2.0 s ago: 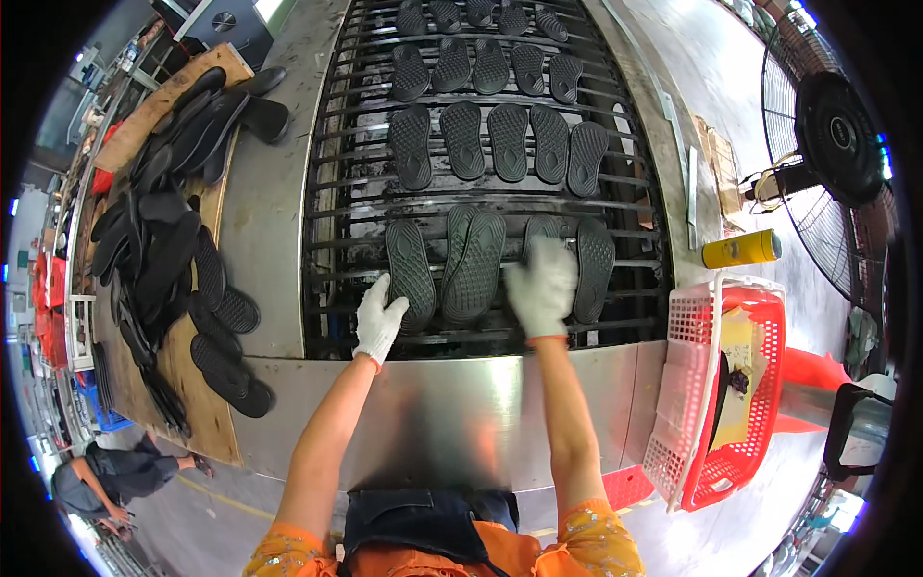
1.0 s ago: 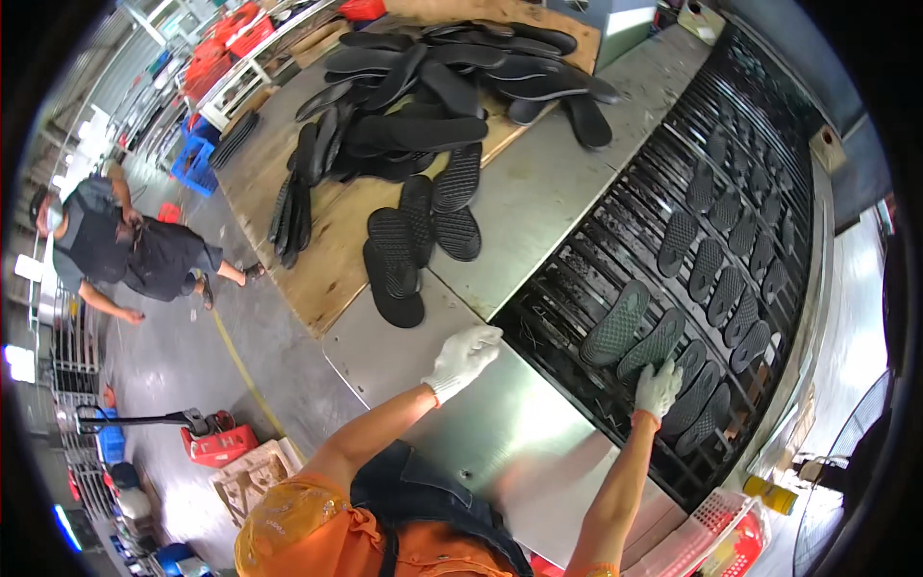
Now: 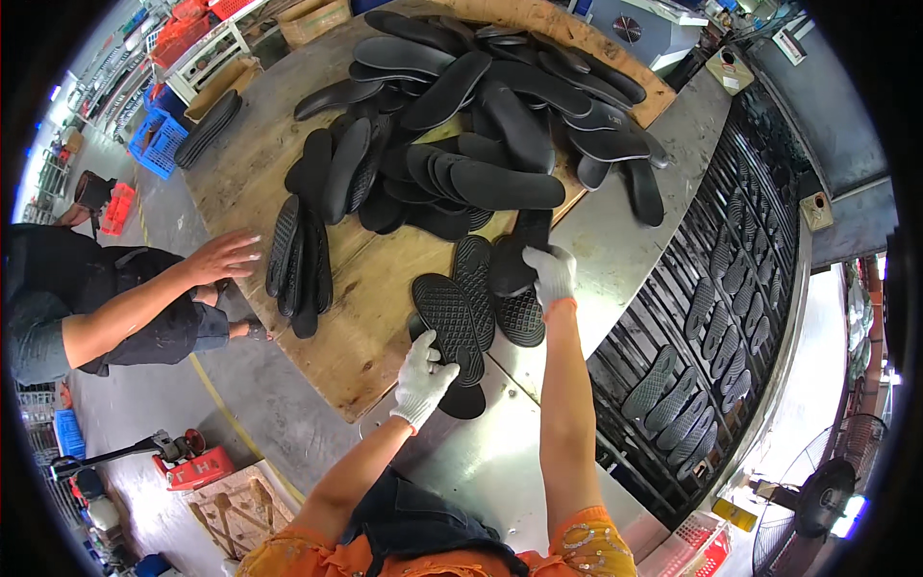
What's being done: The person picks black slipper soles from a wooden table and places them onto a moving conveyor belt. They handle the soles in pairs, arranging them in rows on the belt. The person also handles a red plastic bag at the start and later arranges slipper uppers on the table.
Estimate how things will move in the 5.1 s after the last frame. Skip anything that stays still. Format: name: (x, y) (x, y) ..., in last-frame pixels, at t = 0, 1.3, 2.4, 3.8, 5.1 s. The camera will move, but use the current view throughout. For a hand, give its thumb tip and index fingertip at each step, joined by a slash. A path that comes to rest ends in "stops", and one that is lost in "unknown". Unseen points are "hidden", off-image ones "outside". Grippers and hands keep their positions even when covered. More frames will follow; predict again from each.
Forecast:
black slipper sole: (448, 326) (432, 306) (493, 357) (619, 407) (642, 380)
stack of black slipper soles: (519, 254) (481, 294) (510, 393) (647, 439) (681, 442)
left hand: (458, 370)/(432, 334) (429, 340)/(418, 310) (455, 408)/(468, 374) (601, 408)/(613, 394) (585, 406)/(592, 381)
right hand: (530, 255)/(537, 250) (489, 317)/(483, 300) (498, 419)/(503, 377) (632, 447)/(636, 433) (666, 442)/(680, 434)

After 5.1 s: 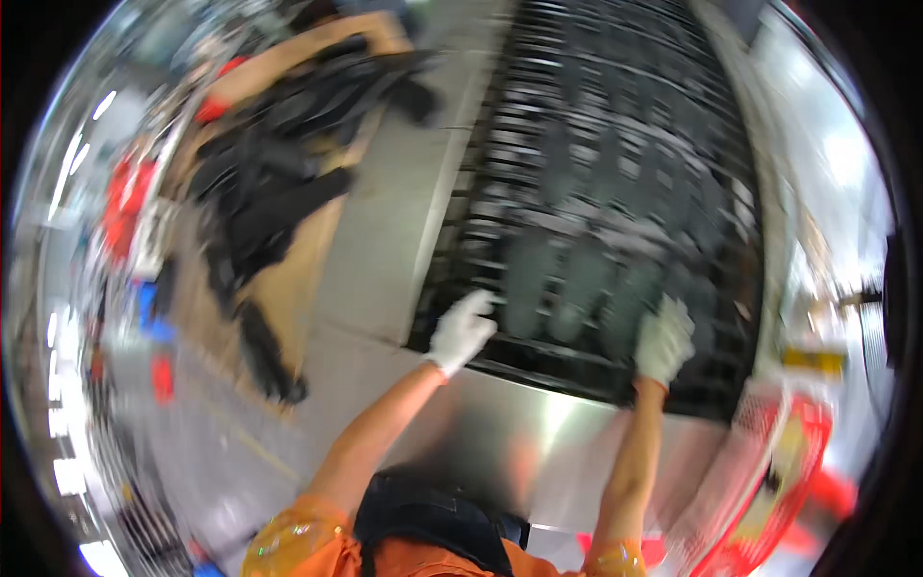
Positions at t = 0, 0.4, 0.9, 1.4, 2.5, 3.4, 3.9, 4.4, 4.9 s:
stack of black slipper soles: (656, 306) (626, 289) (621, 253) stops
stack of black slipper soles: (268, 353) (268, 353) (270, 355) (266, 346) (299, 352) (294, 368) (331, 401) (427, 389) (594, 330)
black slipper sole: (212, 293) (212, 293) (212, 293) (212, 293) (205, 293) (279, 350) (334, 352) (404, 352) (516, 306)
left hand: (482, 325)/(479, 296) (383, 365)/(379, 348) (278, 377)/(249, 373) (282, 373)/(259, 365) (246, 313)/(222, 306) (310, 398)/(313, 368) (358, 411)/(356, 377) (422, 385)/(426, 361) (512, 322)/(517, 302)
right hand: (645, 315)/(661, 295) (618, 329)/(633, 312) (355, 384)/(354, 356) (298, 374)/(298, 352) (313, 371)/(324, 352) (319, 392)/(326, 357) (360, 424)/(365, 378) (447, 405)/(453, 379) (596, 333)/(599, 324)

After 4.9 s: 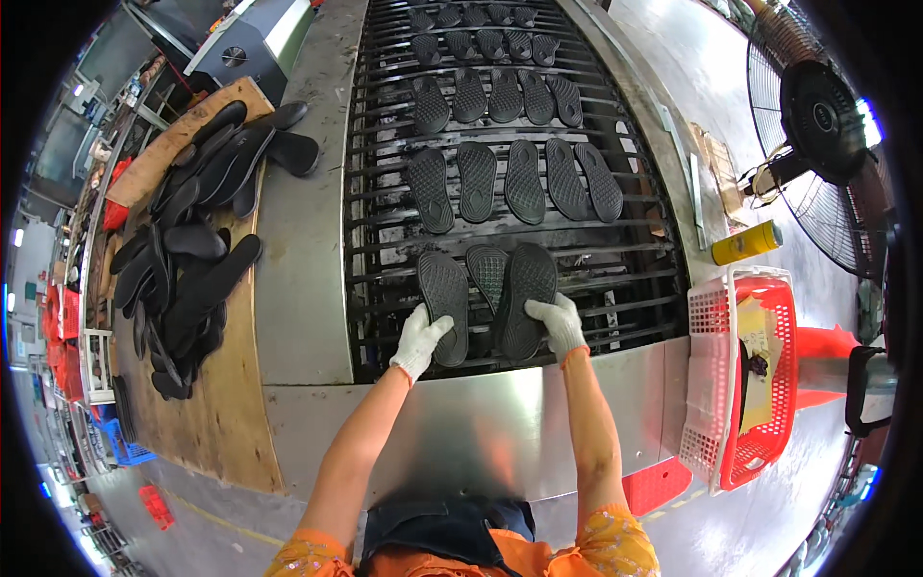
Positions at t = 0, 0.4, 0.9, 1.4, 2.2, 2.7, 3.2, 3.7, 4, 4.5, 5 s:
stack of black slipper soles: (522, 299) (564, 280) (633, 263) (547, 250) (511, 224) stops
black slipper sole: (444, 304) (446, 299) (445, 260) stops
stack of black slipper soles: (209, 288) (209, 288) (209, 288) (209, 288) (210, 295) (203, 303) (220, 324) (254, 383) (281, 414) (271, 437) (332, 425)
left hand: (447, 321)/(446, 301) (448, 319)/(440, 290) (451, 320)/(431, 296) (370, 370)/(366, 360) (211, 335)/(200, 331) (209, 311)/(213, 312) (216, 337)/(219, 336) (252, 382)/(249, 373) (276, 406)/(275, 391) (294, 436)/(270, 399) (339, 425)/(324, 406)
right hand: (528, 302)/(528, 293) (576, 281)/(584, 279) (633, 277)/(640, 279) (554, 293)/(560, 273) (265, 269)/(239, 248) (223, 312)/(209, 292) (220, 288)/(218, 261) (259, 350)/(272, 348) (293, 370)/(302, 371) (286, 469)/(283, 390) (342, 440)/(352, 404)

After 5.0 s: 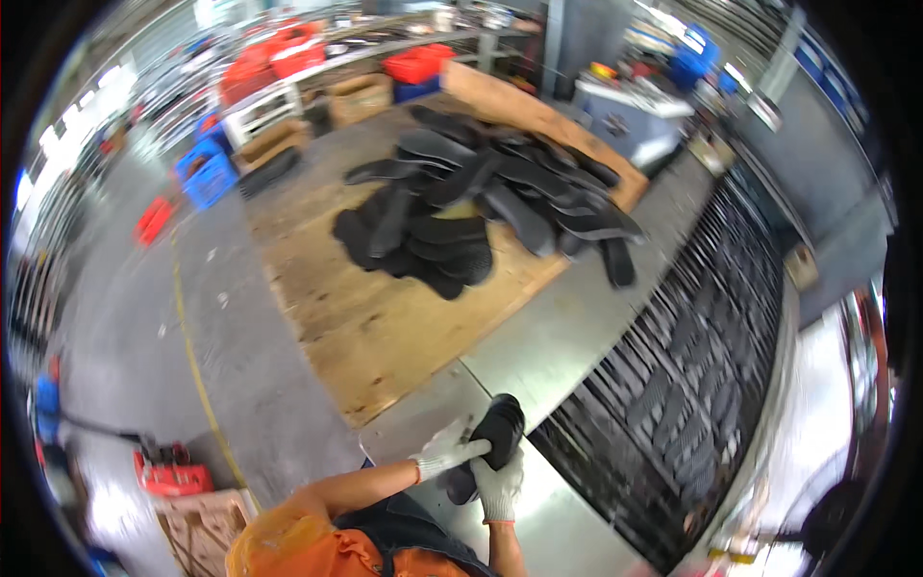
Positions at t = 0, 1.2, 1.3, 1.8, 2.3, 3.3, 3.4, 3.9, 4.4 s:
stack of black slipper soles: (487, 444) (622, 471) (639, 473) (653, 494) (680, 496) (656, 435) stops
left hand: (485, 447)/(465, 418) (584, 457)/(586, 450) (593, 453)/(595, 447) (596, 448)/(602, 429) (572, 445)/(573, 430) (406, 310)/(393, 304) (397, 295)/(384, 293) (395, 276)/(390, 271) (390, 289)/(388, 278)
right hand: (472, 457)/(502, 443) (609, 481)/(612, 471) (625, 481)/(627, 473) (646, 503)/(649, 503) (671, 508)/(678, 508) (501, 363)/(508, 331) (490, 333)/(493, 298) (463, 252)/(450, 231) (449, 250)/(460, 249)

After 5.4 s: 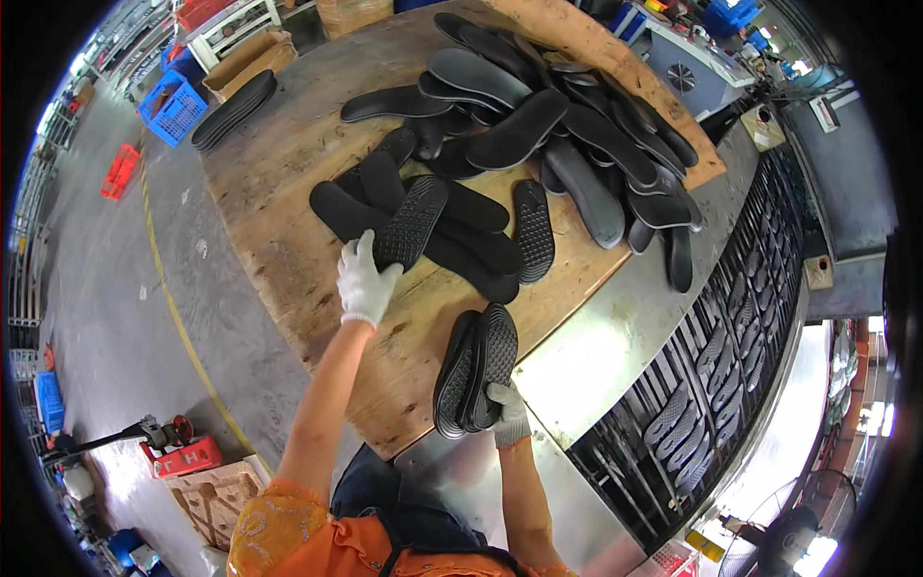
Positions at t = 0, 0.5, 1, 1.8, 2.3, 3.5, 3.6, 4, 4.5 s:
stack of black slipper soles: (479, 369) (512, 403) (543, 458) (654, 488) (659, 497) (674, 463) stops
black slipper sole: (410, 225) (477, 355) (533, 444) (624, 452) (630, 447) (651, 426) stops
stack of black slipper soles: (473, 248) (473, 248) (473, 248) (473, 248) (473, 248) (473, 248) (473, 248) (453, 225) (460, 209)
bunch of black slipper soles: (350, 209) (350, 209) (350, 209) (350, 209) (350, 209) (350, 209) (350, 209) (362, 216) (360, 226)
left hand: (396, 270)/(371, 236) (446, 380)/(443, 358) (489, 463)/(492, 446) (589, 455)/(593, 443) (591, 453)/(600, 435) (456, 350)/(451, 330) (431, 328)/(427, 301) (369, 252)/(401, 198) (373, 244)/(401, 197)
right hand: (488, 389)/(481, 363) (507, 421)/(506, 393) (527, 467)/(529, 449) (642, 488)/(643, 481) (651, 503)/(650, 505) (519, 403)/(547, 355) (498, 374)/(518, 314) (467, 284)/(461, 208) (484, 239)/(482, 217)

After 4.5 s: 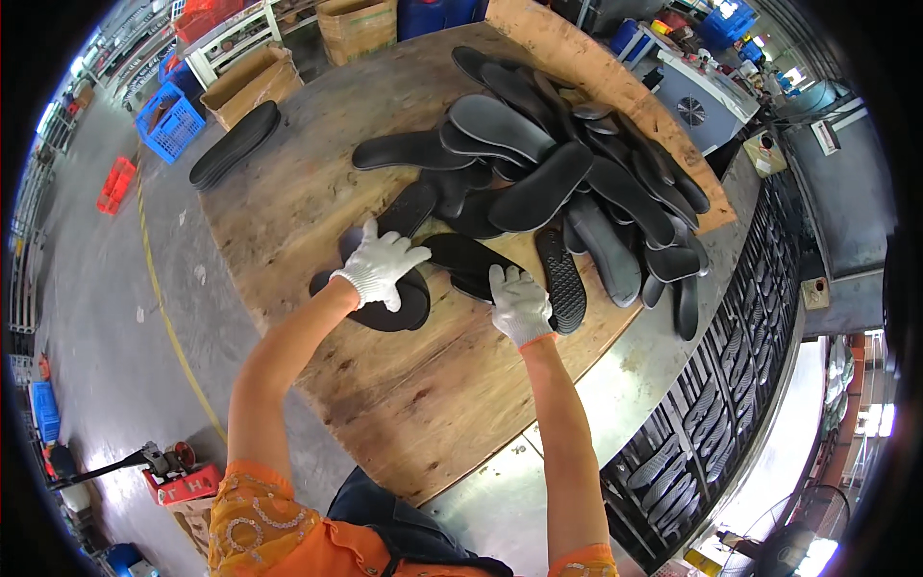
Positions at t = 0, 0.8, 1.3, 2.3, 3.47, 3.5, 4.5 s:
stack of black slipper soles: (479, 268) (549, 290) (535, 428) (522, 533) (604, 522) (611, 519) (654, 514)
bunch of black slipper soles: (378, 288) (376, 280) (456, 425) (509, 528) (607, 500) (612, 498) (633, 475)
left hand: (391, 305)/(419, 255) (387, 273)/(372, 250) (464, 414)/(448, 391) (504, 505)/(513, 489) (588, 505)/(593, 491) (594, 501)/(598, 488) (618, 481)/(626, 457)
right hand: (502, 298)/(500, 276) (550, 304)/(558, 297) (532, 435)/(538, 423) (531, 551)/(529, 514) (600, 529)/(604, 513) (607, 526)/(611, 511) (660, 515)/(661, 517)

